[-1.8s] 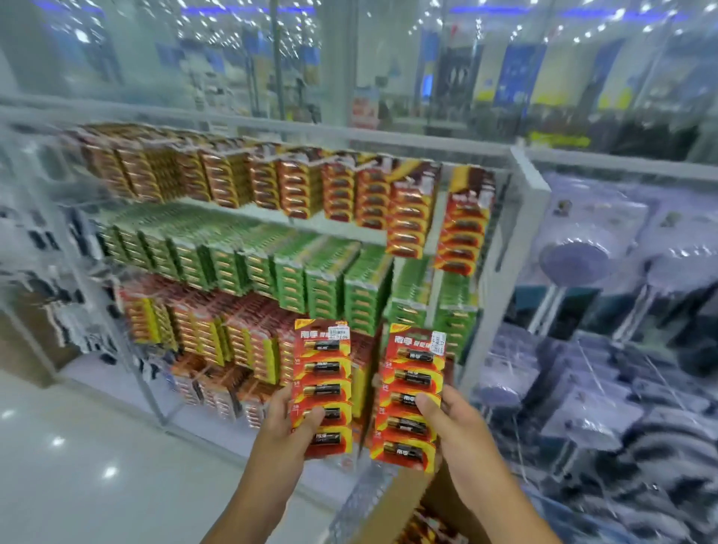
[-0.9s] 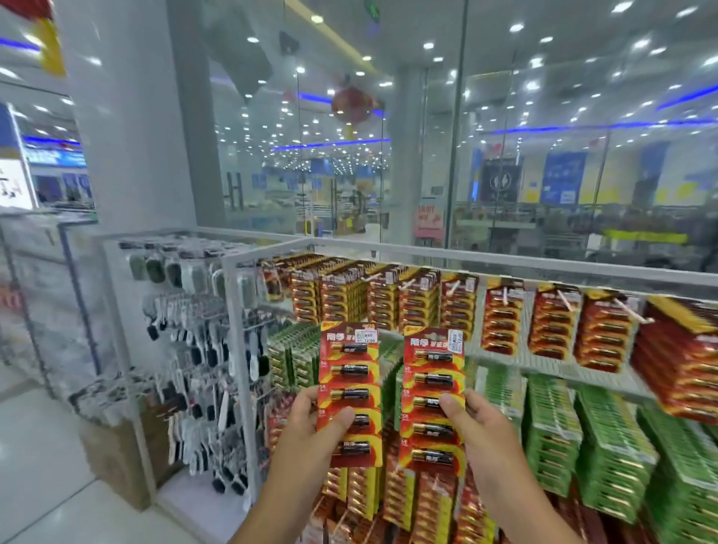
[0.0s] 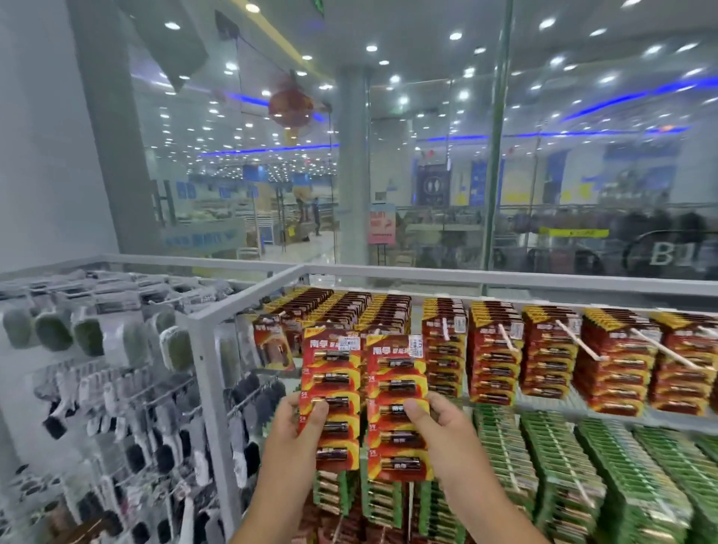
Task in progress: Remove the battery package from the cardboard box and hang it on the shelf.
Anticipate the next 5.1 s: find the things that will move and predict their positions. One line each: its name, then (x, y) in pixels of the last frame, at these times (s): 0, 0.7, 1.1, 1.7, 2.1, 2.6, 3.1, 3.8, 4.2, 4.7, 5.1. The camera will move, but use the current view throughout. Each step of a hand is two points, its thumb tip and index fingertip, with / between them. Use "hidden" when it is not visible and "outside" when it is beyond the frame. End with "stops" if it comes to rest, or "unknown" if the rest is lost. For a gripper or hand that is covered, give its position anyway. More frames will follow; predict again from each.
red and yellow battery pack: (332, 399) (315, 378) (313, 378) (324, 368) stops
red and yellow battery pack: (397, 407) (369, 384) (374, 384) (378, 371) stops
left hand: (326, 390)/(319, 393) (310, 375)/(311, 375) (307, 384)/(308, 382) (317, 370)/(314, 372) (320, 393)/(308, 389) (395, 456)/(378, 441) outside unknown
right hand: (409, 397)/(404, 392) (376, 370)/(383, 364) (380, 371)/(399, 367) (381, 372)/(385, 373) (386, 383)/(397, 384) (477, 475)/(490, 468) outside unknown

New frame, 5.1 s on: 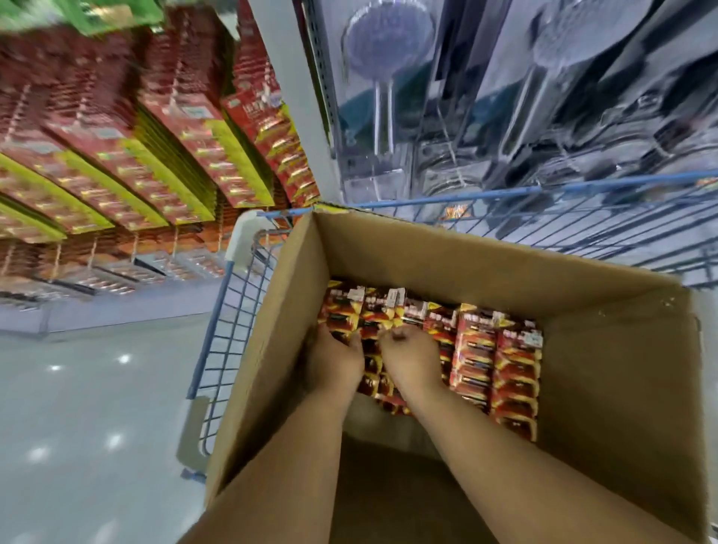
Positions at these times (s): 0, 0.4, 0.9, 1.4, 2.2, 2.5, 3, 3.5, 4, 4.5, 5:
red and yellow battery pack: (341, 319) (343, 321) (354, 337) hidden hidden hidden hidden hidden hidden hidden hidden
red and yellow battery pack: (378, 331) (374, 330) (417, 351) (431, 332) hidden hidden hidden hidden hidden hidden hidden
left hand: (352, 330)/(327, 323) (357, 329)/(327, 334) (360, 333)/(348, 315) outside unknown
right hand: (385, 330)/(381, 350) (379, 326)/(380, 334) (442, 332)/(433, 332) (400, 238)/(389, 211) unknown

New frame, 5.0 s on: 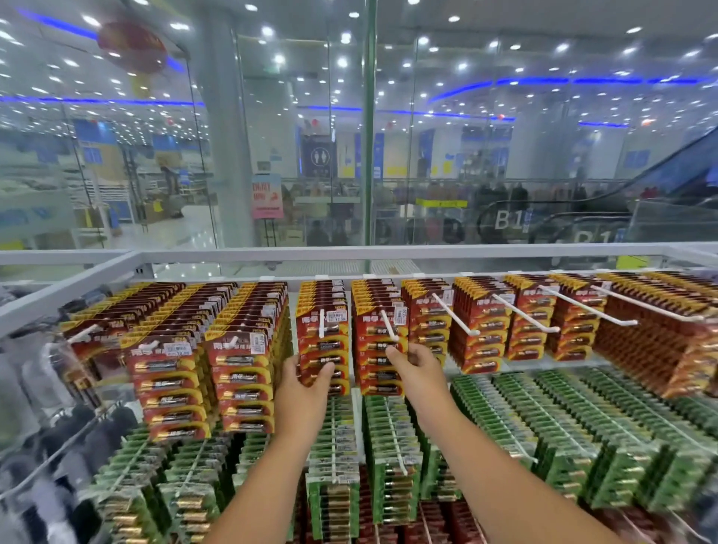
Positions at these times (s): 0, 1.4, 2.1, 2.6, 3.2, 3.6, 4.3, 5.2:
left hand: (329, 363)/(302, 358) outside outside outside outside outside outside outside
right hand: (390, 345)/(400, 345) outside outside outside outside outside outside outside

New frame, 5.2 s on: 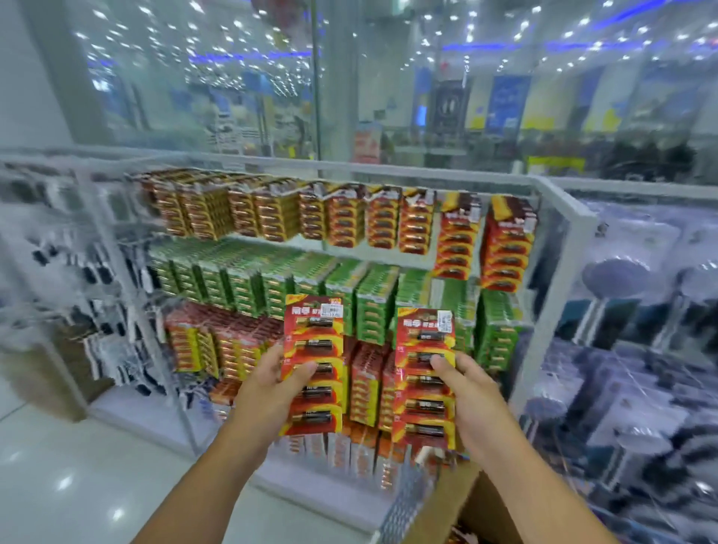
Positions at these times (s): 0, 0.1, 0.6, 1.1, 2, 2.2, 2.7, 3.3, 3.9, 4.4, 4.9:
red and yellow battery pack: (313, 363) (273, 343) (179, 265) (189, 226) (221, 226) (230, 225) (253, 220) (260, 223) (260, 223) hidden hidden
red and yellow battery pack: (424, 377) (383, 349) (260, 269) (238, 226) (244, 226) (251, 225) (269, 218) (272, 217) (272, 217) hidden hidden
left hand: (306, 358)/(308, 344) (267, 338)/(270, 327) (162, 251)/(169, 245) (175, 213)/(180, 209) (205, 210)/(209, 207) (214, 208)/(218, 207) (234, 206)/(234, 210) (235, 238)/(239, 241) (300, 289)/(308, 290) (414, 411)/(416, 401) (512, 493)/(502, 482)
right hand: (429, 352)/(419, 351) (391, 329)/(384, 328) (260, 248)/(262, 248) (240, 210)/(238, 210) (240, 208)/(249, 210) (249, 208)/(253, 210) (265, 208)/(271, 214) (267, 233)/(276, 238) (332, 320)/(337, 323) (486, 519)/(496, 523) outside

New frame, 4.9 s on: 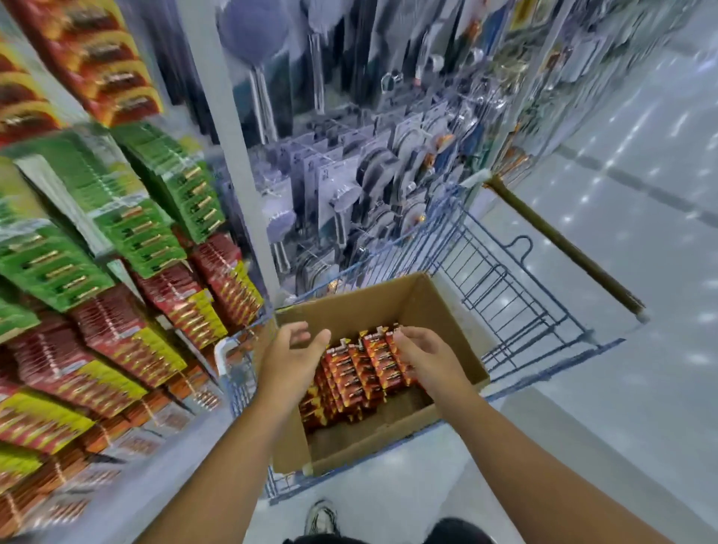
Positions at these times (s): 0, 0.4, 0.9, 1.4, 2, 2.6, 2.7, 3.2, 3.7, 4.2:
red and yellow battery pack: (344, 378) (344, 378) (344, 378) (342, 374) (320, 382) (313, 386) (313, 386) (314, 381) (299, 328) (100, 280)
red and yellow battery pack: hidden (366, 371) (366, 371) (363, 369) (359, 372) (346, 369) (346, 370) (351, 363) (366, 297) (259, 217)
left hand: (324, 327)/(309, 326) (337, 337)/(320, 344) (346, 365)/(332, 369) (345, 369)/(331, 371) (318, 376)/(313, 375) (314, 378)/(307, 378) (313, 379)/(307, 378) (311, 371)/(311, 368) (301, 317)/(293, 313) (69, 293)/(44, 283)
right hand: (393, 334)/(396, 333) (383, 333)/(385, 339) (364, 359)/(369, 360) (355, 365)/(363, 362) (347, 378)/(361, 359) (340, 373)/(350, 350) (341, 373)/(351, 351) (346, 353)/(349, 349) (366, 279)/(361, 279) (272, 184)/(253, 188)

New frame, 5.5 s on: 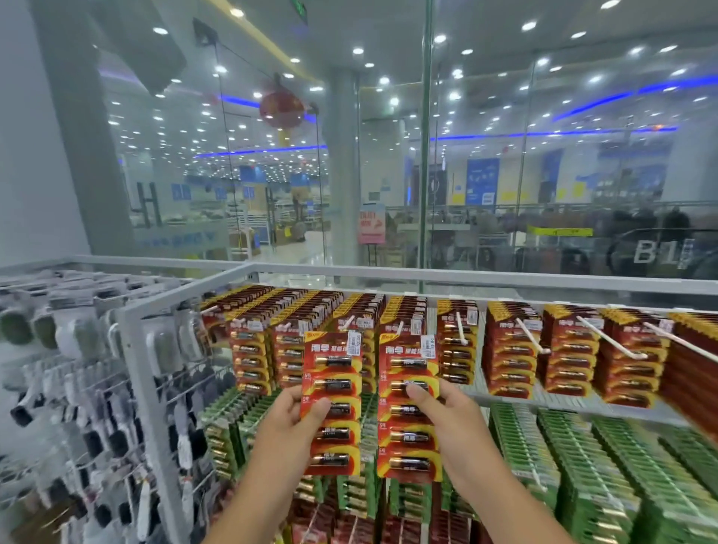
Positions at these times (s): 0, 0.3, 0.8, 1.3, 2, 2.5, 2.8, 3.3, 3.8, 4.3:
red and yellow battery pack: (332, 403) (343, 388) (368, 389) (377, 369) (387, 351) (387, 351) hidden hidden hidden hidden
red and yellow battery pack: (408, 407) (407, 400) (418, 393) (425, 372) (437, 351) (437, 351) hidden hidden hidden hidden
left hand: (327, 388)/(323, 384) (327, 367)/(324, 363) (336, 362)/(332, 358) (348, 352)/(340, 352) (391, 404)/(385, 394) outside outside outside outside outside
right hand: (409, 380)/(403, 379) (396, 368)/(390, 366) (392, 357)/(395, 356) (401, 354)/(403, 356) (464, 421)/(484, 420) outside unknown

